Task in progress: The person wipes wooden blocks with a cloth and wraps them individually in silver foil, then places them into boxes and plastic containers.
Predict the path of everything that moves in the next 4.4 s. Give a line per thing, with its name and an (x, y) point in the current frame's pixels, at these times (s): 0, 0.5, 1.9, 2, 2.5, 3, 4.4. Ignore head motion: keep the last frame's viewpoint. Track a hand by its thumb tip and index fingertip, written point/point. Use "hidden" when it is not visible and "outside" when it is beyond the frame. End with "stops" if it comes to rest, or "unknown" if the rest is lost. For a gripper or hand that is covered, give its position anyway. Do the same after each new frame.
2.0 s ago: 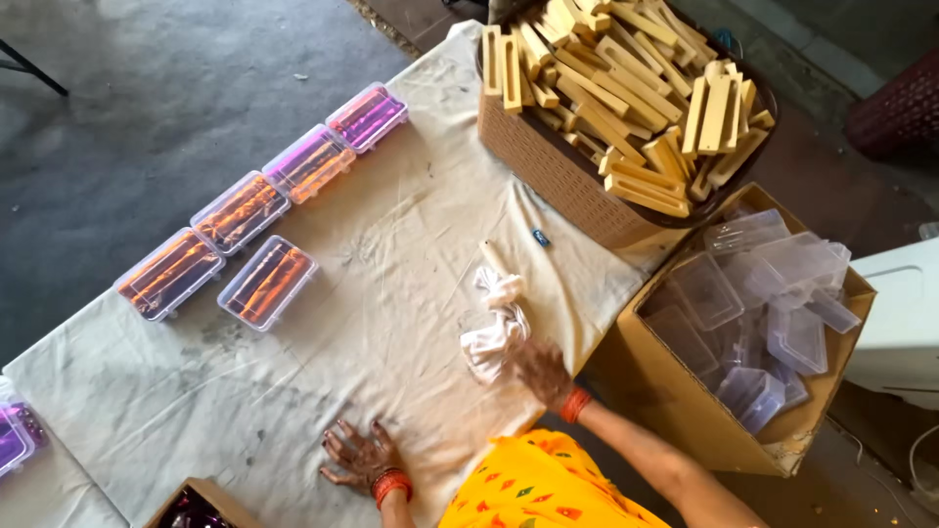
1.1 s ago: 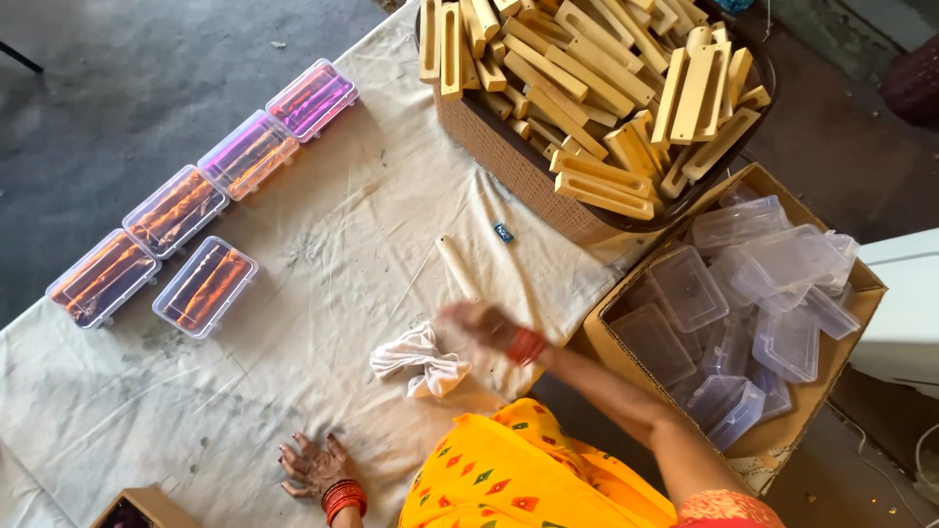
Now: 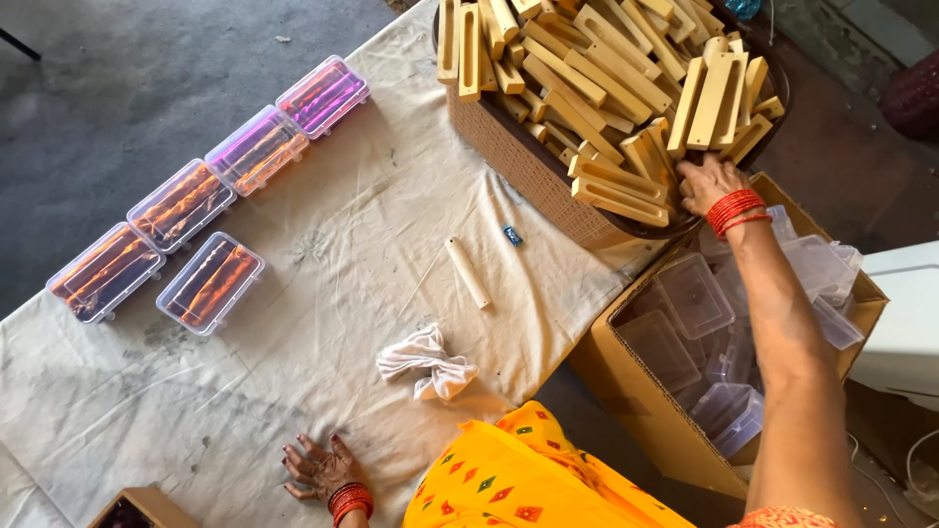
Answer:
pale whitish wooden block: (467, 273) (467, 273) (467, 273) (466, 269) (466, 270) (423, 358) (451, 311)
left hand: (336, 434)/(297, 433) (334, 435)/(296, 434) (407, 378)/(396, 371) (407, 375)/(398, 363) (416, 372)/(407, 350) (414, 363)/(409, 344) (407, 373)/(409, 368)
right hand: (685, 206)/(681, 165) (717, 166)/(710, 160) (471, 313)/(469, 299) (476, 294)/(478, 284) (471, 290)/(473, 285) (444, 393)/(432, 373) (459, 344)/(457, 324)

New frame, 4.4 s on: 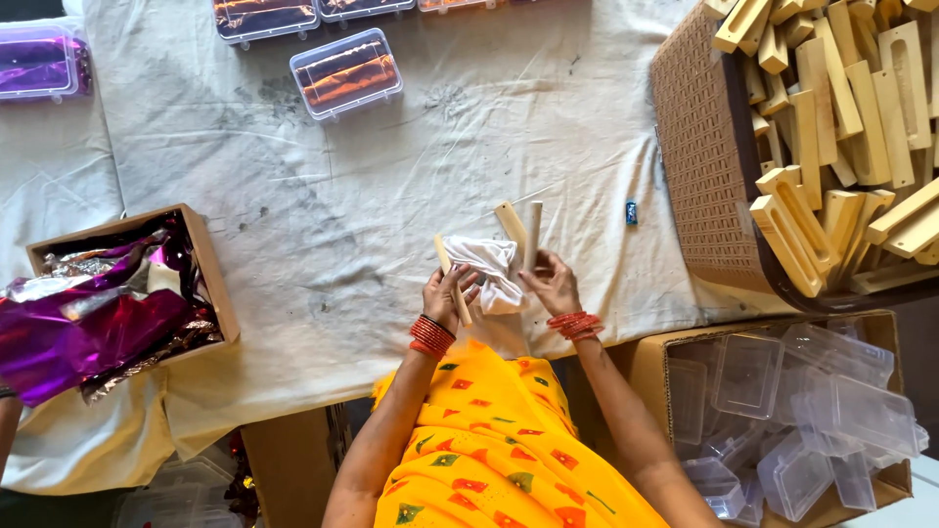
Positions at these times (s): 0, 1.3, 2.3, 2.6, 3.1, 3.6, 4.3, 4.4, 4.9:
white cloth: (486, 270) (486, 270) (486, 270) (486, 270) (478, 272) (465, 262) (403, 277) (429, 233) (434, 240)
pale whitish wooden block: (531, 239) (528, 218) (551, 233) stops
yellow grooved wooden block: (452, 279) (466, 280) (471, 268) (476, 268) (432, 265) (424, 273) (444, 300) (455, 286) (454, 290)
yellow wooden block with hole: (514, 230) (514, 230) (482, 268) (487, 269) (440, 263) (427, 275) (447, 305) (457, 293) (454, 297)
left hand: (455, 267)/(457, 263) (467, 268)/(475, 262) (475, 264)/(475, 243) (486, 271)/(481, 243) (440, 261)/(433, 237) (412, 258)/(429, 250) (432, 261)/(454, 254) (436, 261)/(458, 255) (441, 263)/(464, 261)
right hand: (519, 273)/(526, 254) (541, 247)/(544, 221) (490, 299)/(483, 277) (490, 302)/(485, 281) (475, 306)/(479, 259) (490, 278)/(487, 253) (460, 288)/(427, 277) (468, 269)/(442, 248) (474, 269)/(447, 244)

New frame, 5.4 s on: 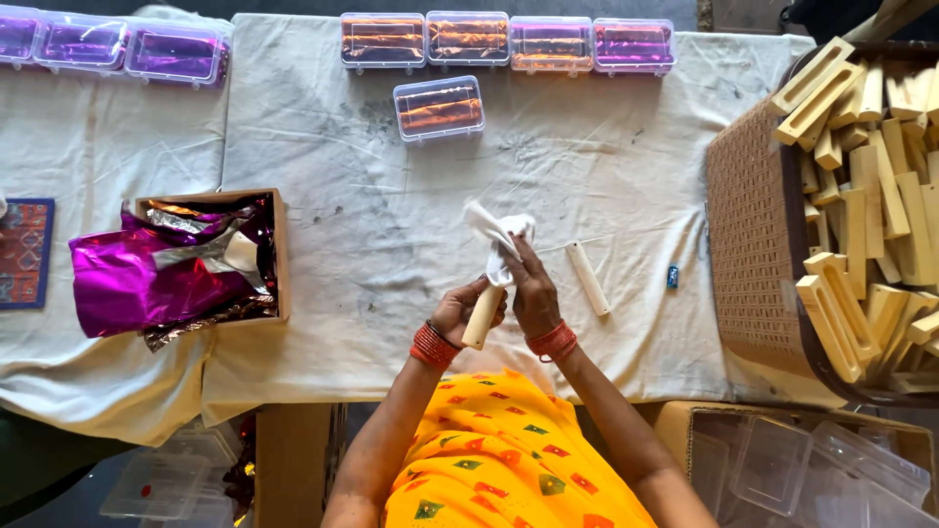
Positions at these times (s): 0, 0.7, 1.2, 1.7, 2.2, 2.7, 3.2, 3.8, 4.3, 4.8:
white cloth: (499, 238) (465, 262) (467, 263) (479, 258) (475, 256) (488, 234) (497, 236) (483, 245) stops
left hand: (479, 279)/(499, 280) (483, 262)/(502, 260) (463, 254)/(480, 238) (474, 264)/(487, 250) (475, 266)/(487, 254) (482, 268)/(497, 257) (488, 272)/(503, 260) (474, 260)/(488, 258) (483, 256)/(500, 258) (479, 259)/(487, 246)
right hand: (519, 275)/(499, 246) (496, 315)/(470, 294) (499, 316)/(472, 297) (502, 315)/(482, 296) (504, 305)/(479, 284) (510, 281)/(493, 258) (522, 277)/(503, 249) (503, 296)/(494, 265) (505, 289)/(503, 257) (500, 286)/(498, 246)

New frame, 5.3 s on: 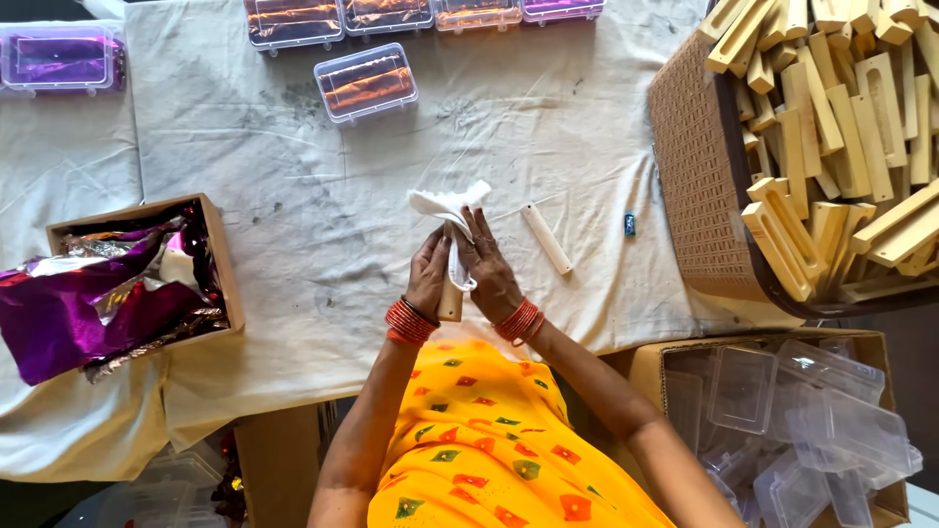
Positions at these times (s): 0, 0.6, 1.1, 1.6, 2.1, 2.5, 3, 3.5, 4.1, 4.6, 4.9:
white cloth: (453, 217) (443, 227) (460, 227) (461, 215) (436, 260) (419, 280) (496, 262) (488, 260) (455, 266) (479, 227) (452, 284)
yellow grooved wooden block: (450, 283) (452, 286) (455, 264) (459, 267) (458, 300) (445, 282) (432, 263) (433, 258) (462, 247) (478, 278) (456, 245)
yellow wooden block with hole: (453, 287) (455, 288) (460, 298) (455, 311) (449, 334) (450, 307) (451, 283) stops
left hand: (445, 240)/(456, 226) (447, 240)/(454, 226) (458, 247)/(467, 233) (454, 254)/(467, 245) (449, 259)/(471, 259) (440, 248)/(458, 245) (434, 243)/(438, 242) (416, 242)/(440, 240) (446, 254)/(475, 250) (471, 254)/(479, 232) (438, 244)/(448, 223)
right hand: (468, 259)/(452, 222) (465, 268)/(454, 232) (475, 250)/(468, 216) (487, 258)/(473, 223) (472, 289)/(452, 281) (457, 332)/(424, 327) (533, 276)/(529, 247) (490, 284)/(485, 262) (473, 291)/(453, 273) (488, 242)/(483, 217) (457, 310)/(450, 296)

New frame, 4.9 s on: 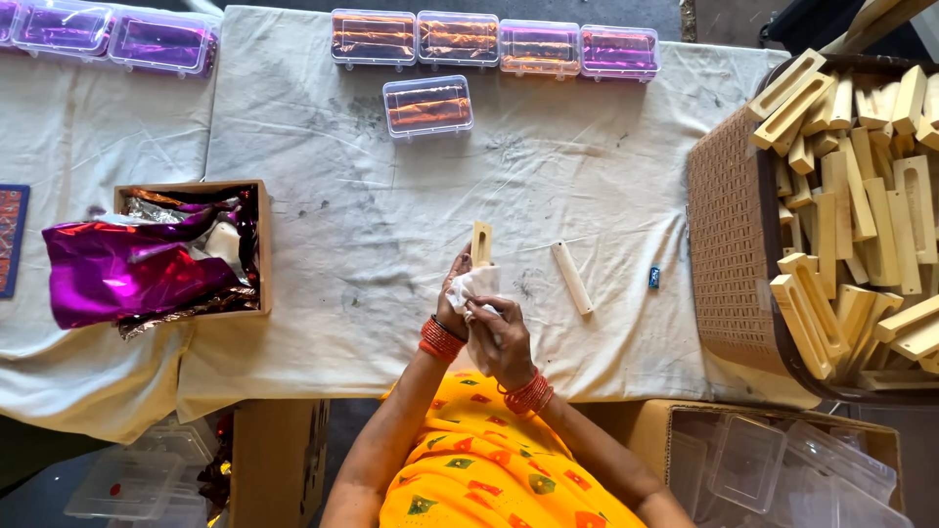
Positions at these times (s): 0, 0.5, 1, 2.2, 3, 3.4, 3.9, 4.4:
white cloth: (474, 295) (471, 292) (482, 270) (471, 301) (490, 267) (465, 308) (532, 270) (517, 245)
yellow grooved wooden block: (480, 264) (480, 261) (484, 274) (482, 266) (487, 290) (481, 270) (485, 287) (496, 299)
left hand: (463, 260)/(476, 242) (468, 262)/(475, 241) (469, 260)/(491, 246) (468, 266)/(477, 245) (473, 276)/(492, 263) (463, 261)/(483, 248) (481, 271)/(497, 260) (503, 284)/(512, 269)
right hand: (474, 321)/(471, 306) (474, 318)/(471, 311) (484, 293)/(483, 283) (470, 326)/(467, 315) (495, 290)/(492, 271) (462, 338)/(454, 322) (550, 259)/(549, 248) (523, 258)/(520, 247)

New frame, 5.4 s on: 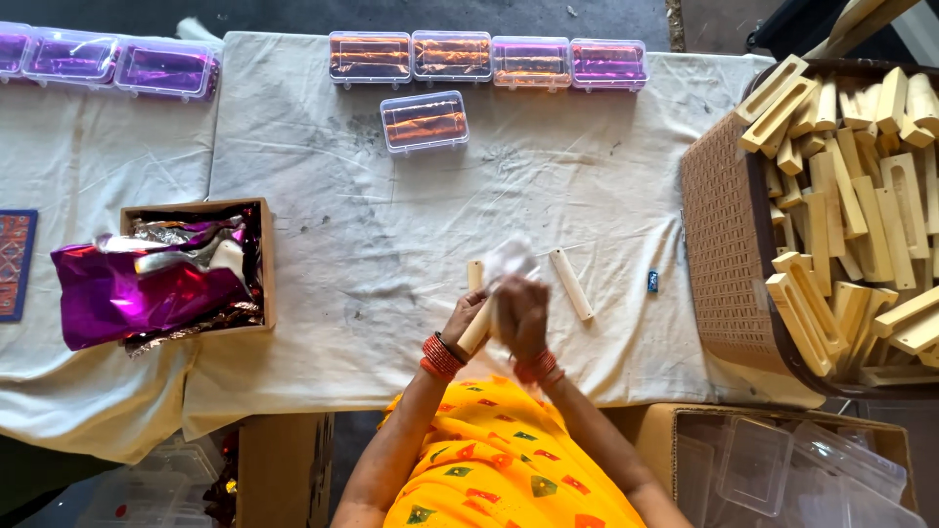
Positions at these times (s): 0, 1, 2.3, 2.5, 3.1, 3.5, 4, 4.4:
white cloth: (511, 264) (514, 278) (494, 301) (522, 299) (472, 304) (486, 298) (494, 263) (467, 295)
yellow grooved wooden block: (481, 320) (488, 312) (477, 338) (445, 298) (442, 292) (461, 295) (493, 311) (471, 278)
left hand: (487, 295)/(498, 284) (488, 289)/(505, 288) (491, 313)/(502, 322) (435, 275)/(461, 274) (430, 280)/(451, 276) (440, 276)/(470, 271) (476, 280)/(495, 278) (423, 272)/(475, 266)
right hand: (498, 291)/(499, 286) (525, 283)/(524, 270) (516, 287)/(511, 277) (544, 284)/(541, 275) (473, 321)/(471, 314) (493, 302)/(496, 295) (490, 267)/(493, 257) (471, 312)/(471, 301)

